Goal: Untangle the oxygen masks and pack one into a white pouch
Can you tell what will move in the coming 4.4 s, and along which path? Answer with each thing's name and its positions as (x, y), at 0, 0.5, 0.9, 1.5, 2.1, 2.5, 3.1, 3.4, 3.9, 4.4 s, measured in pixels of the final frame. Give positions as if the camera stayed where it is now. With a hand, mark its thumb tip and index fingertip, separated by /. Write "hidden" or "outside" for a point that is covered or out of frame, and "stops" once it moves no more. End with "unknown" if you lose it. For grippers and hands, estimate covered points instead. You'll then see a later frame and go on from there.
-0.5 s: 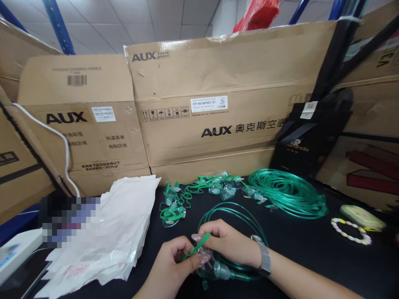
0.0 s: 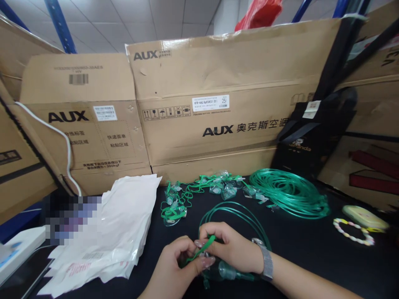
clear oxygen mask with green strap: (209, 262) (209, 265) (208, 260) (208, 262) (211, 269) (213, 275) (209, 269) (208, 265) (210, 263) (209, 261)
left hand: (209, 256)/(191, 265) (209, 258)/(198, 262) (209, 260)/(196, 264) (208, 256)/(195, 264) (210, 263)/(195, 268) (212, 271)/(195, 274) (212, 263)/(205, 265) (207, 253)/(206, 258) (203, 252)/(206, 260) (203, 250)/(203, 262)
right hand: (196, 246)/(206, 251) (198, 250)/(204, 251) (195, 233)/(210, 242) (205, 251)/(208, 251) (207, 262)/(209, 258) (211, 266)/(212, 265) (196, 248)/(205, 260) (197, 239)/(207, 254) (198, 234)/(208, 251) (201, 229)/(209, 247)

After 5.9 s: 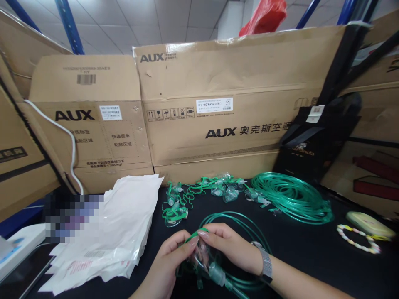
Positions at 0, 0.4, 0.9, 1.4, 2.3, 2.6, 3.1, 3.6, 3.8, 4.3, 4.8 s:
clear oxygen mask with green strap: (203, 257) (202, 260) (198, 266) (202, 267) (208, 258) (208, 260) (209, 263) (209, 263) (210, 264) (211, 264) (206, 261)
left hand: (198, 237)/(198, 250) (201, 239)/(200, 252) (201, 240)/(195, 258) (199, 232)/(205, 254) (207, 252)/(197, 261) (208, 255)/(198, 264) (212, 262)/(198, 266) (213, 266)/(199, 265) (212, 262)/(207, 261) (211, 258)/(200, 260) (208, 255)/(199, 260)
right hand: (201, 232)/(201, 252) (199, 234)/(200, 252) (194, 259)/(200, 251) (199, 257)/(206, 247) (202, 232)/(206, 245) (200, 235)/(209, 250) (199, 241)/(211, 251) (198, 242)/(208, 251) (197, 242)/(208, 251) (199, 239)/(206, 252) (199, 234)/(208, 251)

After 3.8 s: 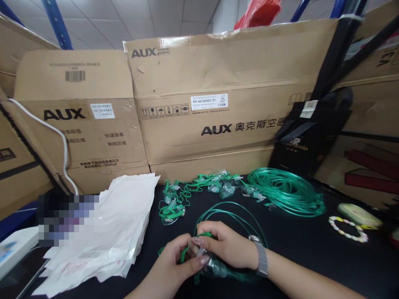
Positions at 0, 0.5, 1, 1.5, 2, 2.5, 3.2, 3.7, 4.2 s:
clear oxygen mask with green strap: (205, 259) (206, 259) (202, 257) (203, 256) (203, 259) (202, 254) (204, 254) (205, 252) (207, 249)
left hand: (208, 257)/(202, 256) (206, 254)/(195, 256) (203, 251)/(195, 256) (202, 249)/(194, 256) (203, 249)/(196, 256) (200, 245)/(195, 252) (204, 249)/(196, 251) (203, 251)/(197, 251) (206, 253)/(202, 251)
right hand: (193, 239)/(204, 247) (194, 235)/(201, 247) (194, 231)/(203, 247) (195, 224)/(203, 238) (198, 228)/(203, 241) (198, 225)/(203, 237) (200, 223)/(204, 235) (202, 219)/(205, 232) (199, 216)/(203, 230)

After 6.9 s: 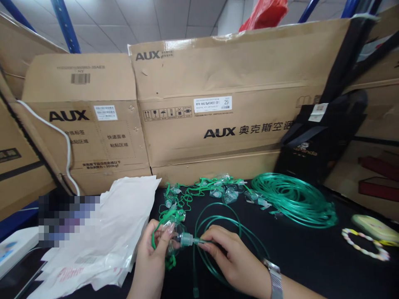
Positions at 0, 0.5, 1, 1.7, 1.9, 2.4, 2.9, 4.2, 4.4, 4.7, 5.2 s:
clear oxygen mask with green strap: (175, 237) (172, 239) (172, 238) (165, 218) (167, 219) (172, 224) (169, 223) (174, 226) (175, 228) (177, 230) (179, 232)
single looped green oxygen tube: (229, 248) (231, 249) (232, 249) (229, 242) (231, 241) (211, 216) (212, 220) (214, 217) (209, 219) (217, 226) (213, 224)
left hand: (176, 224)/(170, 234) (176, 223)/(167, 237) (177, 224)/(170, 240) (160, 211)/(155, 219) (163, 213)/(158, 220) (167, 217)/(161, 219) (167, 217)/(163, 223) (172, 218)/(166, 221) (173, 219)/(167, 224) (174, 221)/(167, 227) (177, 222)/(171, 232)
right hand: (204, 241)/(202, 250) (198, 246)/(197, 255) (193, 251)/(193, 260) (218, 267)/(214, 257) (229, 264)/(216, 257) (221, 218)/(220, 222) (185, 238)/(197, 227) (197, 222)/(196, 221) (196, 219)/(198, 227) (198, 223)/(195, 229) (186, 237)/(198, 248)

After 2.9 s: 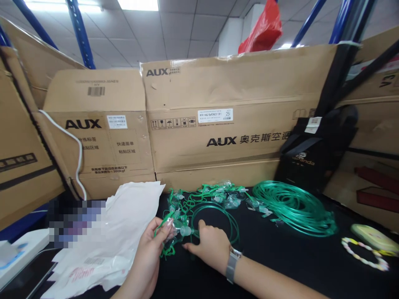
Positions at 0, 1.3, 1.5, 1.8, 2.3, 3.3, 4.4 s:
clear oxygen mask with green strap: (175, 228) (179, 231) (180, 232) (182, 234) (184, 236) (182, 234) (191, 219)
single looped green oxygen tube: (215, 226) (218, 222) (213, 225) (220, 231) (216, 230) (210, 224) (216, 218)
left hand: (173, 222)/(169, 227) (177, 223)/(172, 226) (178, 224)/(173, 228) (180, 225)/(173, 231) (183, 226)/(177, 236) (178, 222)/(182, 221) (166, 221)/(168, 209)
right hand: (188, 243)/(200, 233) (202, 227)/(200, 226) (201, 224)/(202, 232) (202, 228)/(199, 235) (191, 242)/(202, 253) (194, 237)/(206, 250) (205, 219)/(215, 238)

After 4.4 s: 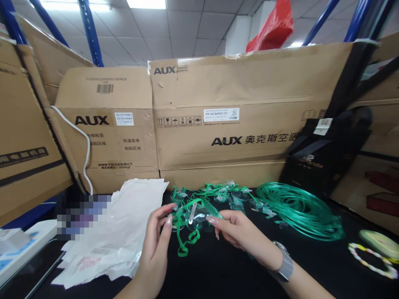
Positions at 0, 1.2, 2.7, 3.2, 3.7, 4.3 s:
clear oxygen mask with green strap: (195, 216) (207, 202) (200, 215) (197, 221) (198, 226) (196, 226)
single looped green oxygen tube: (219, 216) (238, 215) (226, 210) (224, 215) (221, 218) (222, 218)
white pouch: (132, 221) (137, 223) (145, 223) (144, 221) (151, 221) (154, 223)
left hand: (171, 217)/(172, 205) (97, 248)/(110, 233) (154, 242)/(147, 247) (145, 252)/(144, 240) (155, 242)/(146, 255) (143, 259)/(167, 238)
right hand: (208, 216)/(218, 235) (223, 200)/(230, 217) (212, 224)/(228, 235) (209, 233)/(224, 243) (206, 239)/(219, 248) (207, 239)/(219, 249)

